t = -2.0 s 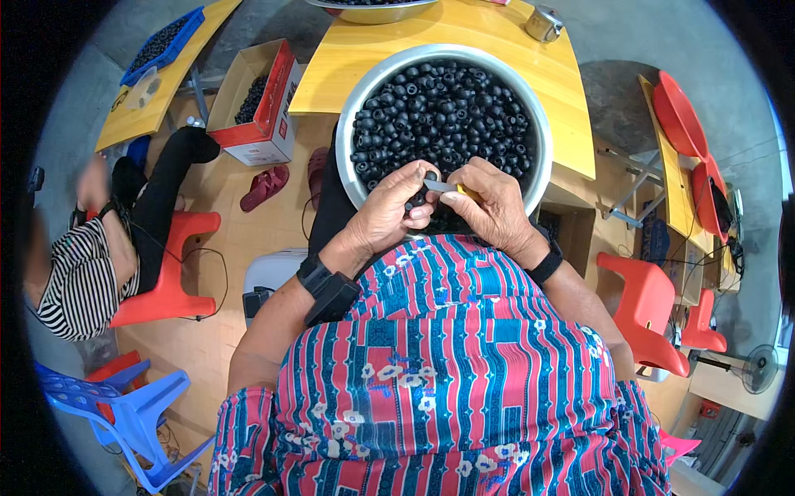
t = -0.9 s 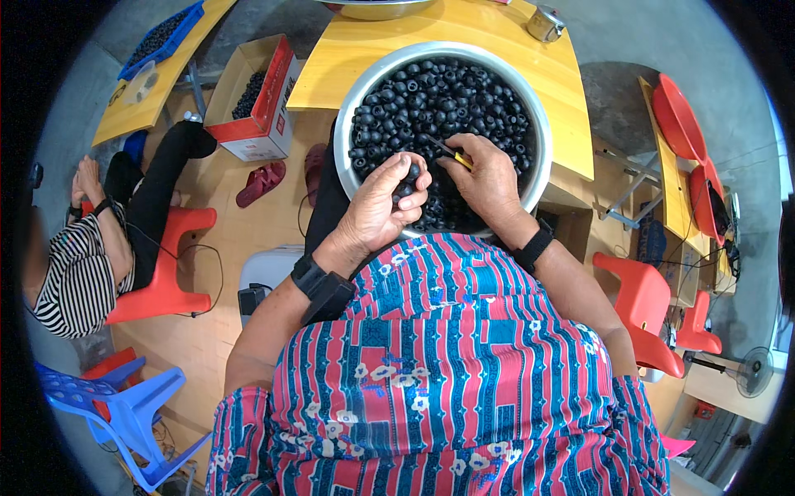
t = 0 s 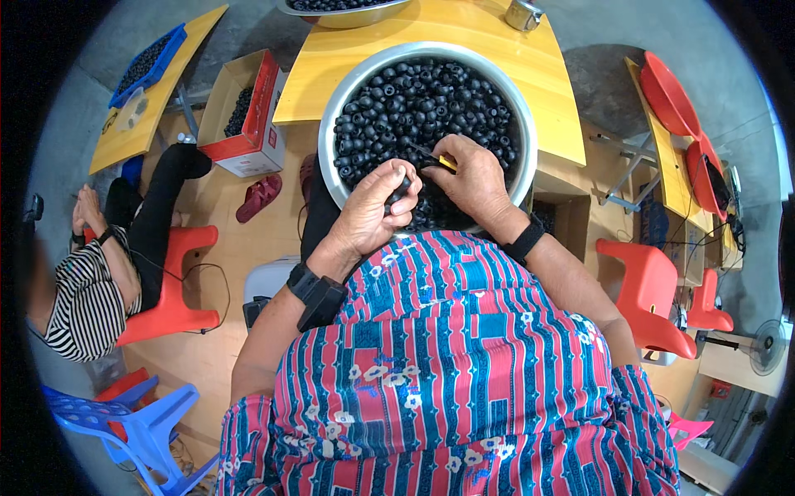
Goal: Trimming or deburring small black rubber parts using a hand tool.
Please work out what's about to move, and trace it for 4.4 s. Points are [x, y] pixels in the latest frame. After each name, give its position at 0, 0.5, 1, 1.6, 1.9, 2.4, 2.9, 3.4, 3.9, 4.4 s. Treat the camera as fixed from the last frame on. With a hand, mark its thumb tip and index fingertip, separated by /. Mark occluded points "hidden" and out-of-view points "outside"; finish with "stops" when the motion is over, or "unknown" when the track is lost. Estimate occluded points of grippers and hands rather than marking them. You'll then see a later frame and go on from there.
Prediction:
small knife with yellow handle: [440, 160] [465, 167] [452, 175] [457, 173] [444, 182] [459, 171] [446, 175] [444, 170] [436, 187] [437, 186]
small black rubber part: [429, 165] [444, 173] [442, 181] [433, 181] [431, 185] [417, 175] [427, 178] [418, 178] stops
left hand: [398, 167]/[408, 176] [416, 174]/[427, 178] [423, 183]/[434, 179] [418, 181]/[431, 180] [422, 183]/[433, 182] [408, 175]/[423, 180] stops
right hand: [431, 169]/[440, 157] [442, 183]/[444, 165] [434, 193]/[430, 174] [433, 192]/[433, 171] [432, 195]/[429, 174] [443, 183]/[444, 167] [430, 188]/[424, 172] [440, 179]/[440, 170] [433, 196]/[440, 183] [432, 194]/[439, 183]

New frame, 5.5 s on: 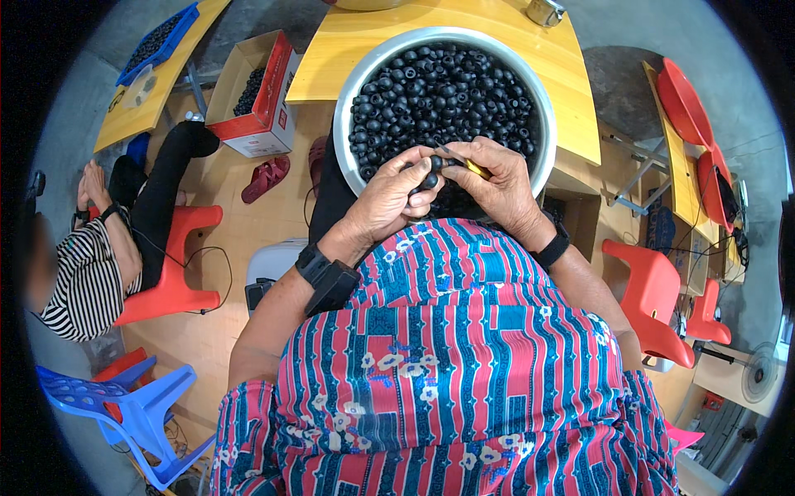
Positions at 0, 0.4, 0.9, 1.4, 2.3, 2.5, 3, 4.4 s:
handful of black rubber parts: [425, 181] [422, 180] [423, 177] [433, 188] [437, 181] [441, 184] [428, 184] [428, 184]
small black rubber part: [436, 162] [432, 160] [432, 155] [447, 173] [455, 169] [455, 169] [446, 166] [439, 164]
left hand: [425, 157]/[441, 159] [421, 151]/[441, 157] [420, 150]/[434, 157] [437, 167]/[443, 177] [439, 163]/[456, 161] [442, 166]/[451, 168] [434, 167]/[445, 163] [428, 166]/[442, 165]
right hand: [448, 175]/[445, 151] [457, 179]/[439, 150] [459, 183]/[441, 164] [450, 180]/[447, 166] [466, 172]/[457, 160] [472, 173]/[457, 162] [453, 178]/[449, 157] [452, 185]/[459, 171]

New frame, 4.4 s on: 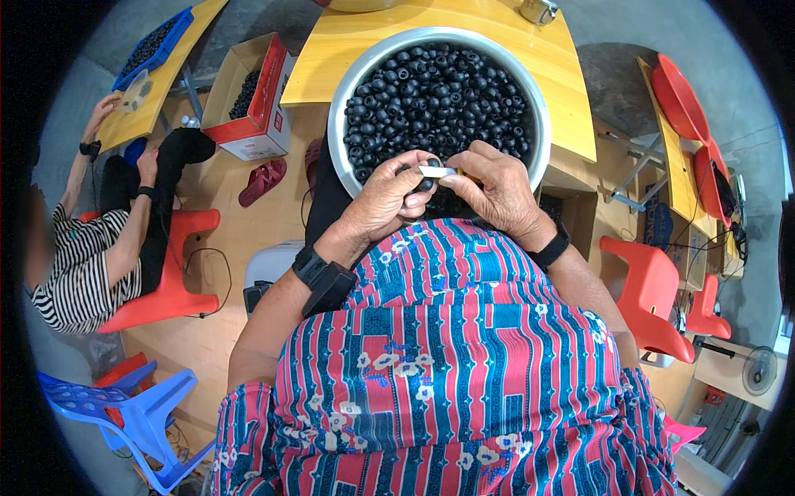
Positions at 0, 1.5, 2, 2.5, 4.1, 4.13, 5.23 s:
small knife with yellow handle: [452, 172] [455, 134] hidden hidden [485, 147] [484, 147] [469, 165]
handful of black rubber parts: [422, 184] [485, 176] [619, 222] hidden hidden hidden hidden
small black rubber part: [434, 164] [503, 171] [634, 227] hidden hidden hidden hidden
left hand: [423, 166]/[436, 164] [508, 160]/[499, 169] [641, 182]/[628, 189] [524, 137]/[528, 138] [434, 169]/[431, 160] [438, 168]/[434, 160] [440, 174]/[449, 170]
right hand: [446, 184]/[454, 170] [444, 148]/[443, 142] [459, 172]/[448, 151] [432, 155]/[435, 147] [470, 153]/[463, 143] [468, 156]/[462, 145] [449, 184]/[447, 164]

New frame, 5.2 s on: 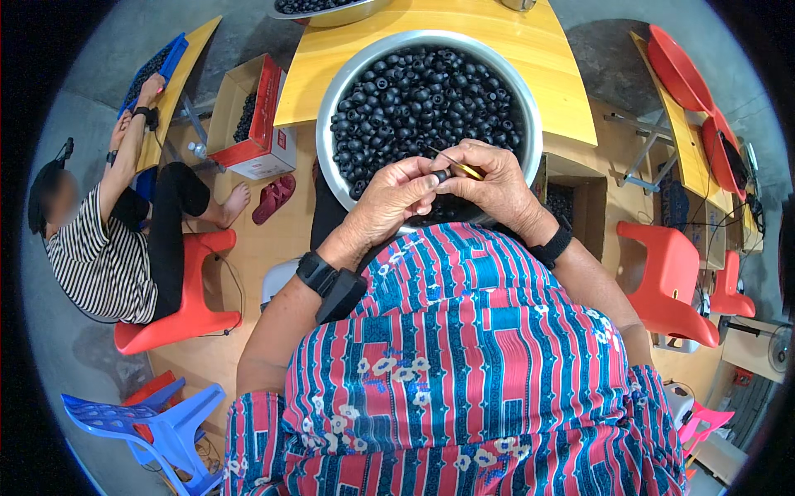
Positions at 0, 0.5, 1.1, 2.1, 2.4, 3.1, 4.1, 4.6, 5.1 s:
small knife with yellow handle: [460, 166] [445, 169] [448, 177] [449, 154] [455, 161] [454, 178] stops
small black rubber part: [441, 175] [426, 167] [427, 170] [424, 166] [432, 170] stops
left hand: [432, 178]/[442, 173] [417, 165]/[431, 164] [420, 168]/[434, 168] [416, 163]/[431, 167] [420, 168]/[436, 166] [418, 164]/[434, 162] [422, 167]/[435, 163] stops
right hand: [441, 188]/[438, 168] [449, 176]/[455, 172] [443, 187]/[454, 178] [452, 163]/[456, 162] [438, 180]/[437, 159] [448, 177]/[429, 157] [440, 183]/[453, 169] stops

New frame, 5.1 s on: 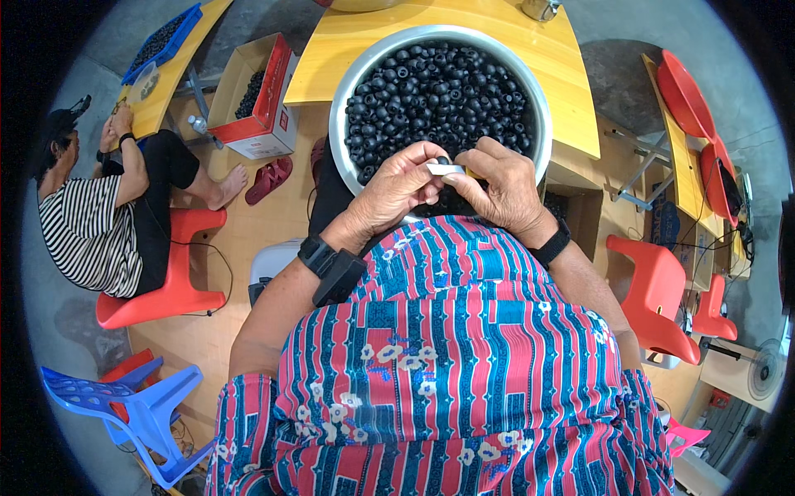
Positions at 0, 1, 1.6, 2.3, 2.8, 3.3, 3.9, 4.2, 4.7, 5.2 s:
small knife with yellow handle: [460, 170] [445, 184] [440, 188] [436, 192] [454, 170] [477, 153] [473, 160] [461, 157] [451, 166] [451, 165]
small black rubber part: [442, 161] [383, 131] [387, 158] hidden hidden hidden hidden hidden hidden hidden
small black rubber part: hidden hidden hidden hidden [449, 177] [447, 158] [441, 162] [430, 158] stops
left hand: [434, 163]/[447, 161] [371, 132]/[389, 128] [380, 130]/[396, 131] [393, 136]/[403, 135] [400, 139]/[410, 139] [442, 166]/[450, 161] [429, 155]/[441, 164] [421, 149]/[436, 162] stops
right hand: [449, 182]/[462, 167] [442, 199]/[436, 180] [444, 198]/[441, 186] [445, 199]/[445, 190] [453, 180]/[447, 166] [454, 167]/[448, 157] [444, 175]/[443, 155] [452, 168]/[456, 156] [444, 177]/[452, 165] [445, 175]/[453, 164]

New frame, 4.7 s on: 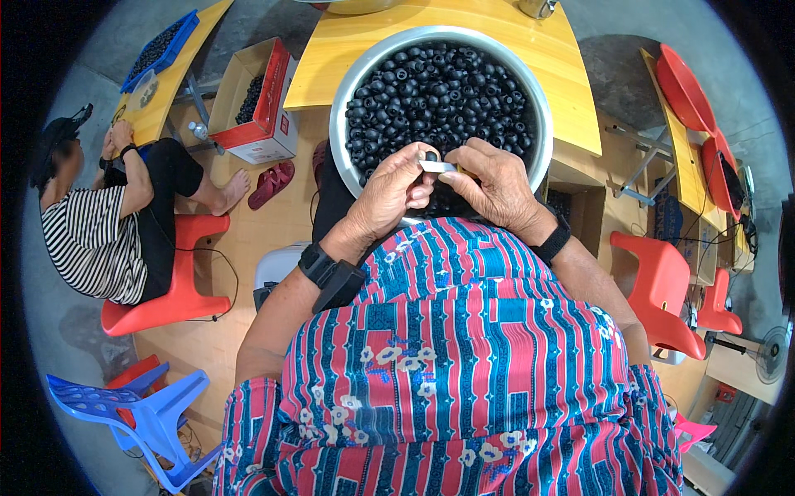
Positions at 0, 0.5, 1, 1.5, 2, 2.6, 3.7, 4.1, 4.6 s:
small knife with yellow handle: [452, 167] [452, 166] [446, 157] [472, 149] [457, 174] [454, 168] stops
right hand: [445, 178]/[453, 166] [447, 177]/[454, 165] [448, 161]/[458, 158] [459, 159]/[454, 140] [454, 178]/[433, 149] [447, 179]/[454, 165] stops

